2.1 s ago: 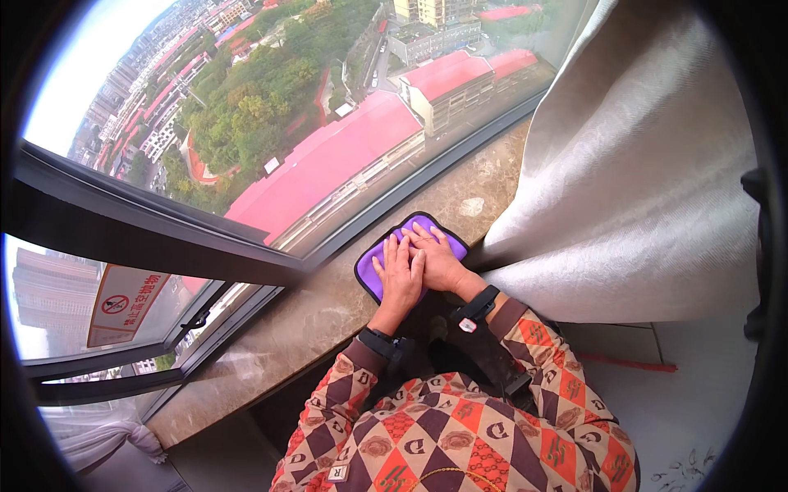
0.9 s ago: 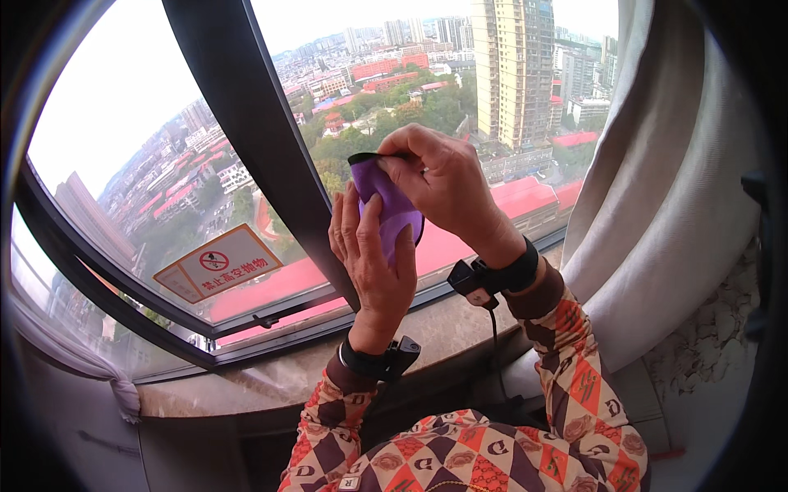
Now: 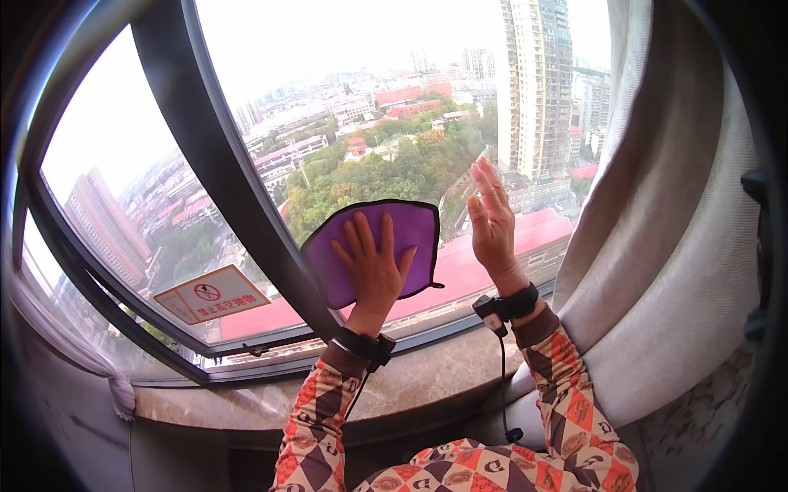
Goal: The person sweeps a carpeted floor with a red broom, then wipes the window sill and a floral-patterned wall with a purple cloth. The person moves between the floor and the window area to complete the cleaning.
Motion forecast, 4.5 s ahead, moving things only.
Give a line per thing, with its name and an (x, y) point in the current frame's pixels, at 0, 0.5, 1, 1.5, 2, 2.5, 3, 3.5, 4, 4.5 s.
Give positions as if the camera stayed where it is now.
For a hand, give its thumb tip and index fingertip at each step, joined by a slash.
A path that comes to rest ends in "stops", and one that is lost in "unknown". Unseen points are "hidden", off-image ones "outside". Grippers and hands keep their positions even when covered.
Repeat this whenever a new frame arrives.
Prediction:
purple cloth with black trim: (372, 252) (379, 251) (412, 210) (399, 236) (430, 210) (471, 198) (468, 282) (461, 344) (453, 373) (393, 382)
left hand: (410, 243)/(381, 210) (406, 233)/(394, 208) (421, 177)/(426, 170) (419, 226)/(419, 201) (442, 194)/(454, 180) (487, 191)/(497, 178) (481, 286)/(492, 275) (448, 332)/(444, 318) (385, 380)/(381, 374) (336, 389)/(333, 384)
right hand: (468, 196)/(473, 166) (488, 203)/(494, 173) (485, 204)/(491, 179) (456, 215)/(463, 185) (518, 182)/(523, 161) (529, 196)/(532, 175) (522, 220)/(524, 204) (471, 317)/(473, 298) (438, 400)/(435, 369) (382, 400)/(378, 377)

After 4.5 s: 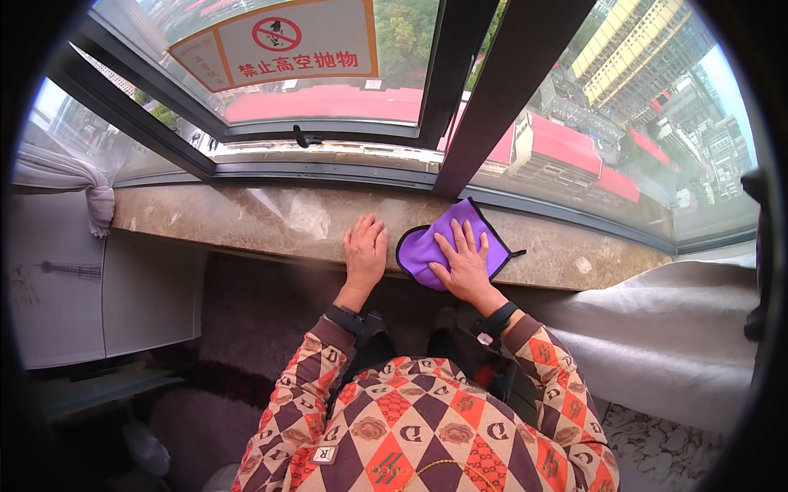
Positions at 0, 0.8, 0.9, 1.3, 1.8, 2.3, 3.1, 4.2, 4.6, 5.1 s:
purple cloth with black trim: (453, 248) (365, 233) (339, 229) (282, 224) (214, 220) (183, 209) (172, 216) (152, 217) (179, 213) (187, 229)
left hand: (384, 231)/(379, 222) (294, 219)/(298, 211) (278, 214)/(282, 207) (216, 215)/(222, 209) (182, 212)/(190, 206) (156, 205)/(165, 200) (148, 202)/(156, 198) (139, 205)/(148, 198) (151, 205)/(157, 198) (168, 210)/(173, 200)
right hand: (432, 264)/(437, 234) (349, 252)/(345, 223) (320, 245)/(317, 215) (274, 240)/(262, 220) (211, 233)/(199, 225) (176, 223)/(174, 206) (169, 229)/(161, 216) (145, 225)/(144, 212) (171, 219)/(172, 202) (178, 234)/(178, 217)

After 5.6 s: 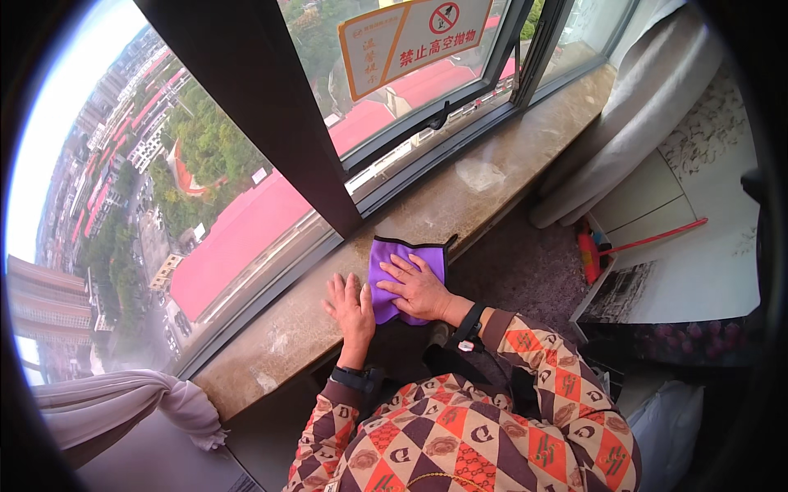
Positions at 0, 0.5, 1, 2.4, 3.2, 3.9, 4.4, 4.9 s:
purple cloth with black trim: (406, 279) (449, 245) (487, 205) (550, 141) (569, 120) (566, 129) (554, 143) (541, 150)
left hand: (366, 288)/(350, 275) (420, 248)/(401, 235) (463, 208)/(445, 195) (531, 146)/(513, 139) (547, 128)/(530, 123) (551, 132)/(533, 127) (539, 144)/(521, 137) (531, 154)/(515, 144)
right hand: (393, 298)/(380, 282) (435, 262)/(423, 243) (474, 216)/(463, 199) (532, 149)/(532, 135) (559, 127)/(556, 111) (560, 145)/(551, 127) (546, 160)/(537, 142) (530, 167)/(522, 148)

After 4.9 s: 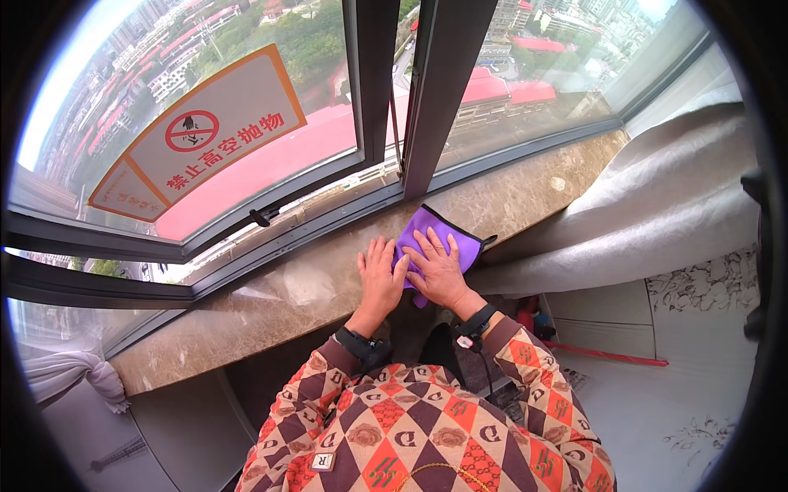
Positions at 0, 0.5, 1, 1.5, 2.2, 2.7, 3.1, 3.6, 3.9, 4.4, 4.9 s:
purple cloth with black trim: (435, 251) (413, 255) (449, 255) (698, 308) (760, 241) hidden hidden hidden (758, 302) hidden (751, 301)
left hand: (407, 259)/(393, 239) (429, 257)/(421, 232) (464, 249)/(459, 247) (705, 305)/(707, 300) unknown
right hand: (409, 271)/(406, 245) (436, 265)/(431, 244) (521, 306)/(520, 294) (686, 330)/(692, 321) unknown

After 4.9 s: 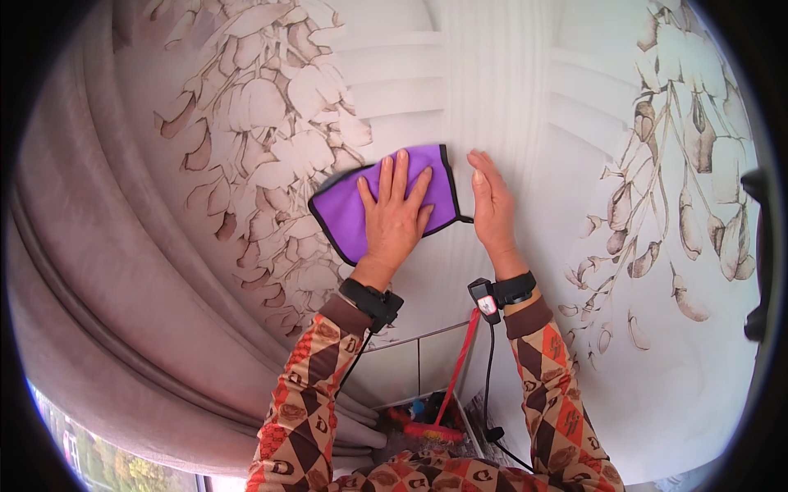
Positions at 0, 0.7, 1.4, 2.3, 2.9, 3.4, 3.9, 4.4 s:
purple cloth with black trim: (385, 202) (309, 237) (368, 255) (421, 285) (384, 274) (548, 126) (581, 148) (614, 225)
left hand: (429, 211)/(429, 174) (350, 229)/(328, 200) (404, 257)/(391, 226) (439, 293)/(444, 269) (399, 276)/(410, 261) (569, 141)/(566, 101) (613, 185)/(597, 109) (631, 273)/(648, 211)
right hand: (475, 176)/(469, 161) (407, 208)/(407, 185) (448, 224)/(448, 206) (476, 252)/(475, 237) (456, 264)/(460, 241) (629, 248)/(656, 207) (680, 250)/(700, 213) (701, 300)/(715, 260)

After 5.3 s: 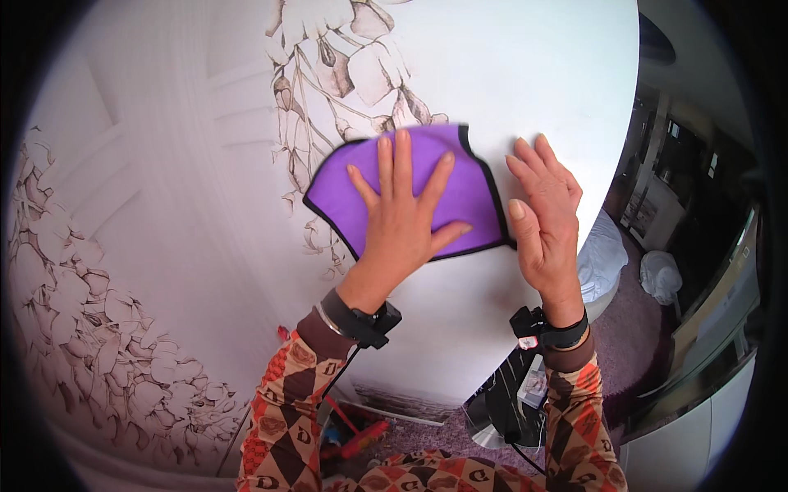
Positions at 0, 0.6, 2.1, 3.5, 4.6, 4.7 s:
purple cloth with black trim: (406, 196) (444, 239) (345, 299) (396, 297) (442, 326) (435, 323)
left hand: (463, 226)/(448, 159) (500, 265)/(495, 211) (379, 308)/(356, 277) (436, 306)/(402, 272) (481, 330)/(453, 301) (476, 328)/(448, 300)
right hand: (508, 202)/(512, 161) (539, 227)/(545, 186) (385, 300)/(389, 268) (445, 308)/(445, 269) (494, 344)/(481, 305) (486, 347)/(475, 310)

